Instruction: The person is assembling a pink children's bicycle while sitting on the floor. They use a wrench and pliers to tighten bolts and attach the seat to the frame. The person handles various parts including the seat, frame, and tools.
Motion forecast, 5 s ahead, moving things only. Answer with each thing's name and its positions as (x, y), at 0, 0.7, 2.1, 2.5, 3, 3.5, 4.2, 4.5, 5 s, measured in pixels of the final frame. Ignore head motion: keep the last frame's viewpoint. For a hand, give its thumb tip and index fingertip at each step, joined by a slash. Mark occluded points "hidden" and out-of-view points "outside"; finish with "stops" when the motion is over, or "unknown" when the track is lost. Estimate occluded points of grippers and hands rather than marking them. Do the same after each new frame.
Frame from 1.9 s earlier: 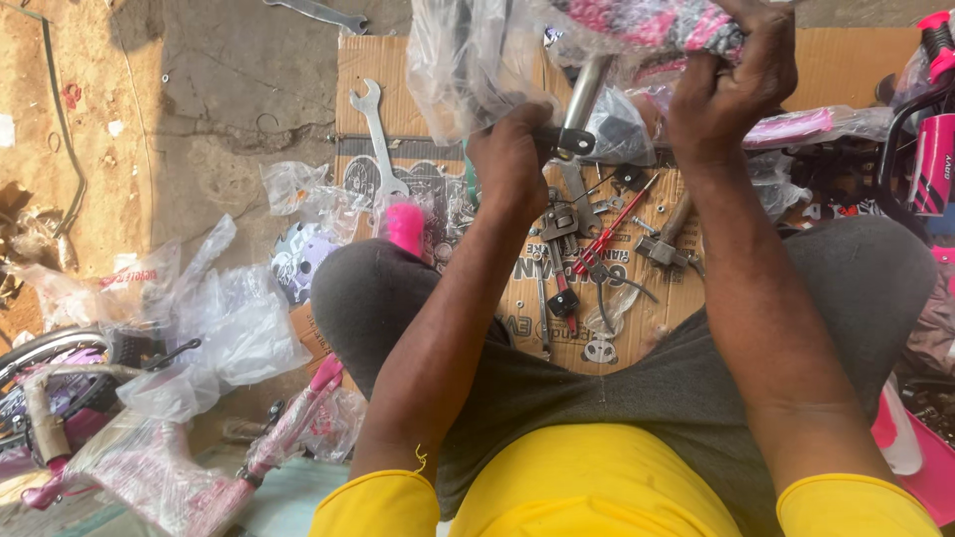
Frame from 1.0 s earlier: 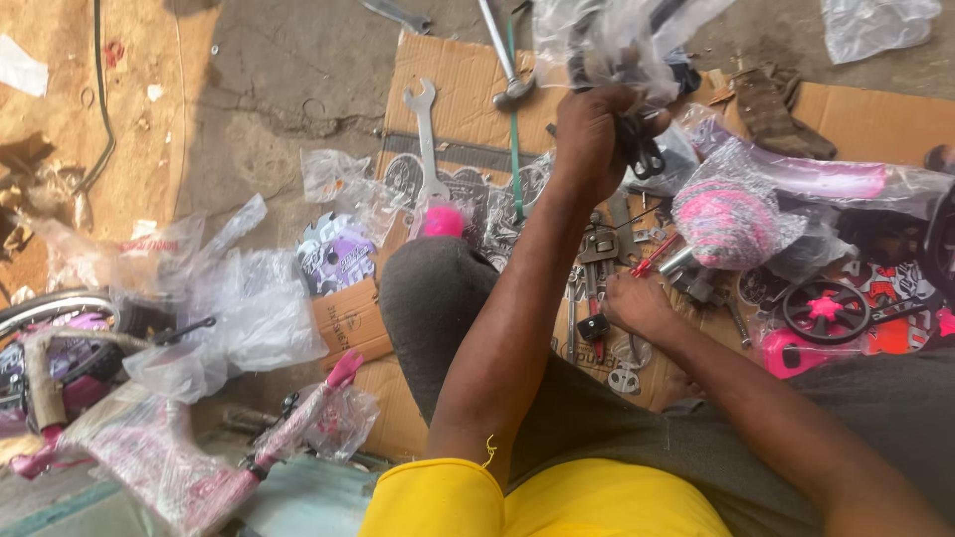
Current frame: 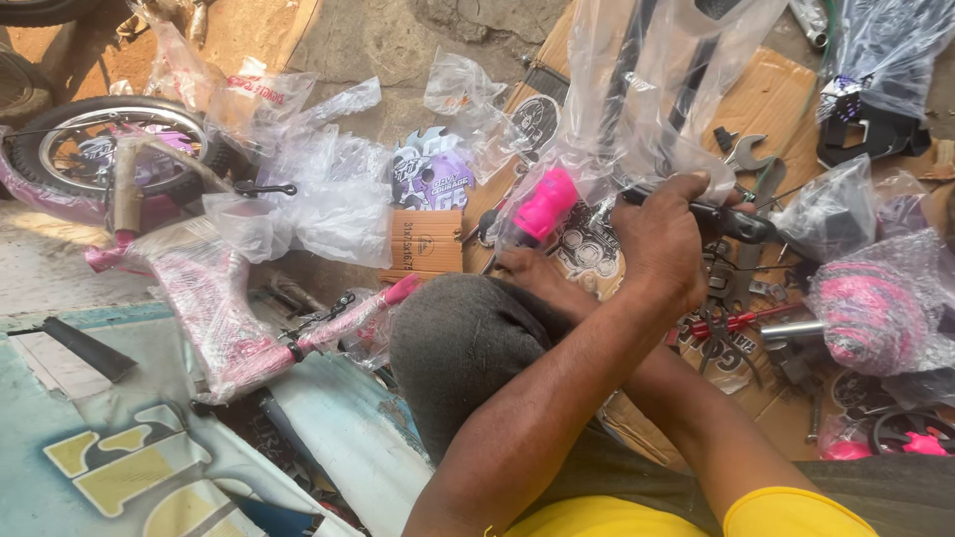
pink bicycle seat in bubble wrap: (873, 316) (873, 316) (873, 316) (873, 316) (873, 316) (873, 316) (873, 316) (873, 316) (896, 294)
backrest with black frame in plastic bag: (671, 87) (669, 70) outside (941, 48) (923, 56) outside outside (916, 17) outside
red-handled slip-joint pliers: hidden hidden outside outside (910, 536) (824, 504) outside (816, 330) (819, 325)
small clear plastic bag: hidden hidden outside outside outside outside (847, 439) (767, 385) (794, 395)
left hand: (698, 172)/(700, 174) (699, 170)/(696, 171) (942, 163)/outside (927, 151)/(949, 147) (910, 149)/(914, 155) (919, 158)/(942, 145) (886, 122)/(905, 114) (858, 145)/(888, 134) (884, 156)/(901, 168)
right hand: (497, 274)/(494, 267) (520, 208)/(507, 189) (777, 430)/(764, 389) (768, 461)/(738, 451) (744, 459)/(730, 470) (684, 453)/(653, 400) (791, 286)/(767, 254) (734, 292)/(738, 282) (880, 312)/(914, 312)

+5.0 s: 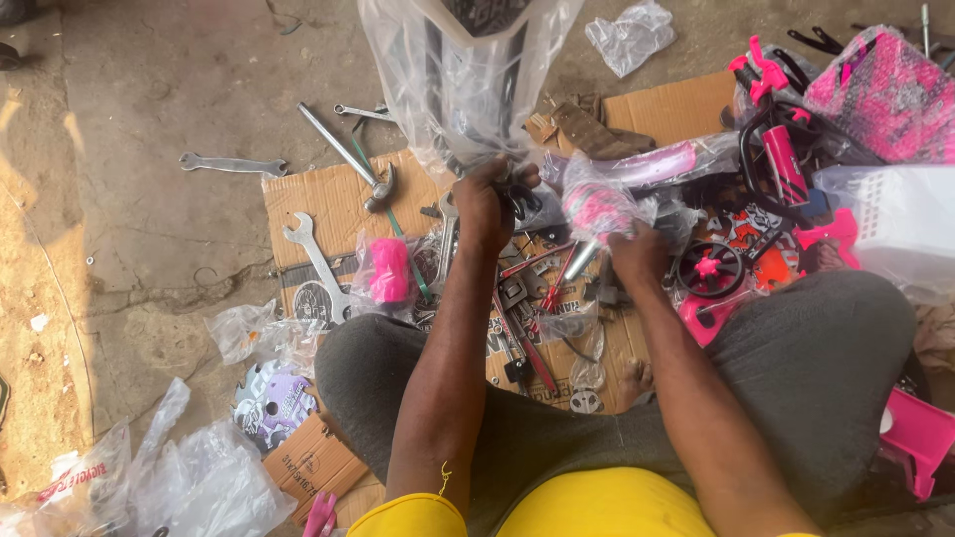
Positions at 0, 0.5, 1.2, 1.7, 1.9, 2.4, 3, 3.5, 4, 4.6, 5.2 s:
pink bicycle seat in bubble wrap: (600, 206) (572, 77) (457, 123) (465, 127) (489, 137) (459, 127) (457, 145) (478, 141) (468, 138) (475, 143) (483, 133)
backrest with black frame in plastic bag: (466, 67) (431, 62) (385, 24) (321, 106) (353, 116) (315, 110) (308, 117) (336, 116) (313, 117) (322, 120) (328, 108)
red-handled slip-joint pliers: (510, 295) (510, 295) (510, 295) (510, 295) (510, 295) (493, 277) (486, 271) (491, 256) (494, 258) (509, 270) (540, 211)
left hand: (499, 158)/(516, 154) (485, 151)/(502, 147) (474, 155)/(498, 143) (437, 160)/(458, 154) (454, 159)/(476, 155) (435, 160)/(466, 156) (444, 179)/(463, 173) (459, 170)/(476, 159) (445, 166)/(466, 155) (450, 165)/(471, 163) (457, 160)/(476, 145)
right hand: (605, 222)/(623, 204) (627, 156)/(657, 103) (514, 154)/(519, 106) (496, 259)/(512, 235) (480, 306)/(498, 256) (487, 264)/(505, 247) (490, 260)/(494, 245) (510, 249)/(518, 243) (509, 247)/(516, 244) (527, 277)/(528, 265) (551, 215)/(557, 204)

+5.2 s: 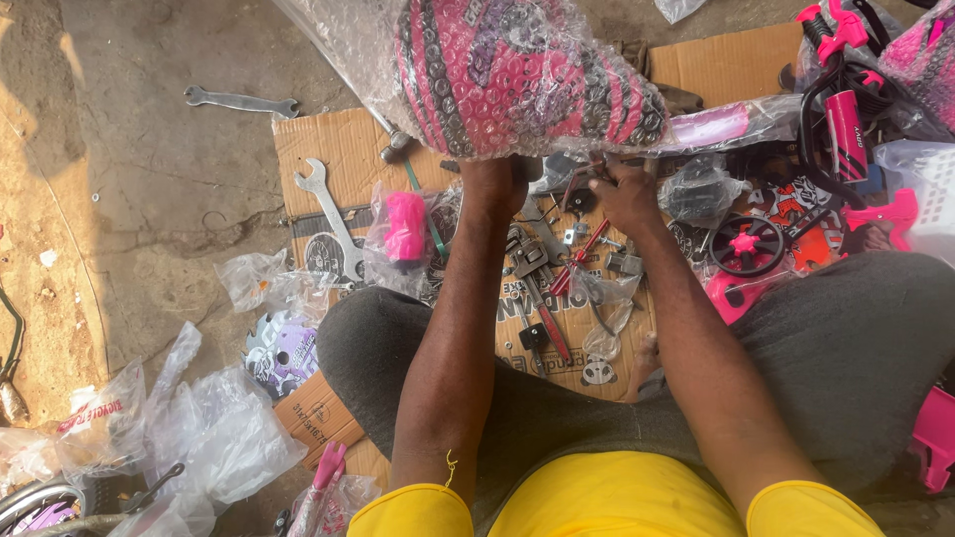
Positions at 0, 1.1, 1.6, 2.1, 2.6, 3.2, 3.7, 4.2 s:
pink bicycle seat in bubble wrap: (519, 81) (503, 83) (510, 83) (470, 63) (474, 65) (485, 67) (486, 88) (471, 87)
backrest with black frame in plastic bag: (346, 42) (336, 53) (340, 47) outside outside outside outside outside
red-handled slip-joint pliers: (585, 176) (572, 169) (574, 164) (610, 181) (561, 287) (532, 251) (601, 208) (621, 230)
left hand: (486, 110)/(506, 94) (475, 112)/(505, 103) (482, 114)/(509, 103) (466, 99)/(500, 89) (474, 101)/(520, 97) (476, 103)/(523, 96) (479, 116)/(523, 110) (477, 118)/(520, 112)
right hand: (581, 177)/(589, 165) (575, 175)/(578, 158) (562, 154)/(562, 153) (589, 204)/(577, 170) (561, 318)/(513, 216) (562, 309)/(510, 213) (550, 306)/(495, 246) (535, 295)/(490, 230)

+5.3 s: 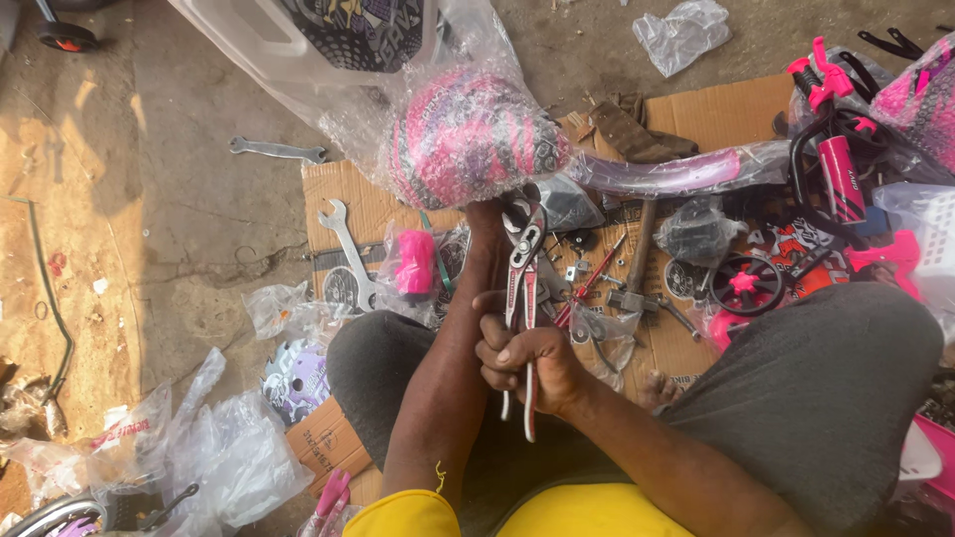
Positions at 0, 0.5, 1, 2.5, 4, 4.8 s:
pink bicycle seat in bubble wrap: (472, 140) (473, 135) (479, 138) (484, 142) (511, 122) (528, 124)
backrest with black frame in plastic bag: (336, 57) (346, 62) (357, 67) (362, 73) (386, 83) (399, 92)
red-handled slip-joint pliers: (522, 286) (524, 281) (531, 281) (524, 273) (534, 315) (534, 315)
left hand: (471, 160)/(513, 150) (479, 164)/(523, 156) (483, 163)/(521, 155) (501, 167)/(519, 161) (489, 168)/(506, 169) (503, 173)/(515, 170)
right hand: (509, 349)/(480, 302) (537, 345)/(484, 276) (532, 337)/(489, 264) (543, 333)/(481, 264) (603, 269)/(593, 258) (604, 258)/(614, 254)

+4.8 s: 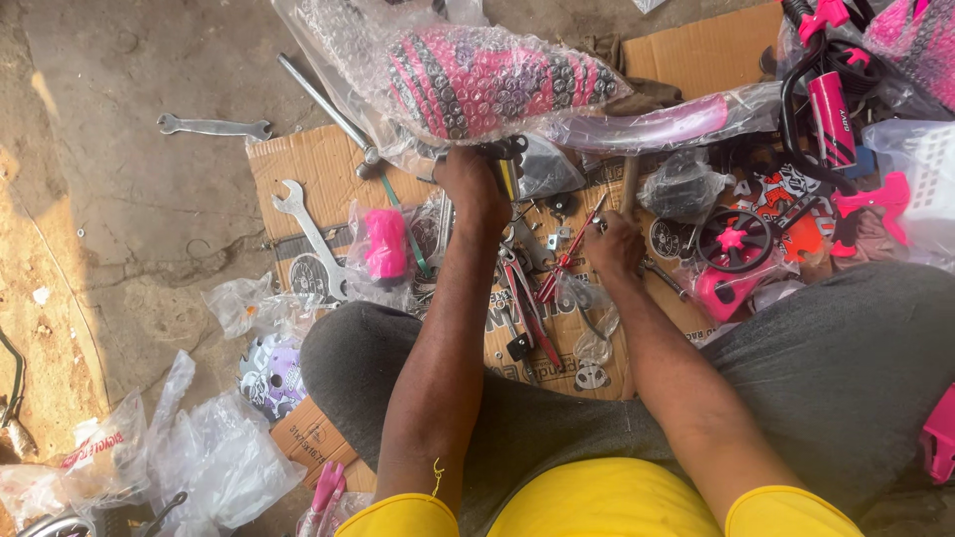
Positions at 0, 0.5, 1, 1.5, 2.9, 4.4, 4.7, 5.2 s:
pink bicycle seat in bubble wrap: (495, 81) (499, 76) (510, 71) (514, 80) (542, 67) (548, 73) (557, 61) (576, 80)
backrest with black frame in plastic bag: (343, 52) (345, 66) (359, 58) (375, 44) (389, 16) (444, 53) (448, 47) outside
left hand: (472, 139)/(485, 135) (470, 128)/(494, 129) (482, 127)/(500, 127) (482, 127)/(499, 128) (490, 123)/(469, 116) (518, 125)/(528, 146) (519, 121)/(534, 143) (536, 136)/(542, 153)
right hand: (586, 221)/(597, 216) (606, 205)/(609, 194) (607, 182)/(615, 173) (557, 138)/(565, 135) (540, 148)/(538, 135) (598, 223)/(600, 217) (596, 229)/(599, 235) (589, 236)/(590, 230)

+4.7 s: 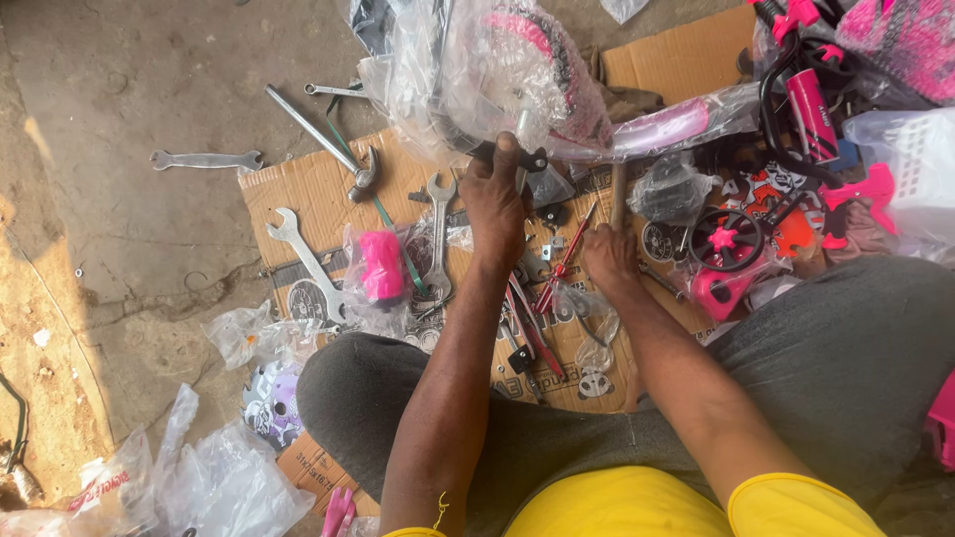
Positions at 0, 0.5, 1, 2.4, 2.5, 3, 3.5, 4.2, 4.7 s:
pink bicycle seat in bubble wrap: (537, 78) (557, 95) (581, 97) (642, 75) (641, 72) (640, 67) (660, 63) (670, 77) (697, 68)
backrest with black frame in plastic bag: (430, 72) outside outside outside outside outside outside outside outside
left hand: (504, 138)/(520, 157) (522, 151)/(529, 167) (543, 145)/(552, 166) (586, 118)/(599, 153) (577, 115)/(596, 152) (573, 109)/(595, 148) (584, 112)/(617, 146) (595, 117)/(622, 152) (609, 124)/(638, 158)
right hand: (589, 236)/(593, 242) (582, 243)/(584, 238) (586, 220)/(592, 216) (610, 149)/(639, 145) (605, 149)/(639, 147) (628, 162)/(646, 117) (650, 167)/(673, 113) (640, 157)/(644, 129) (663, 157)/(684, 137)

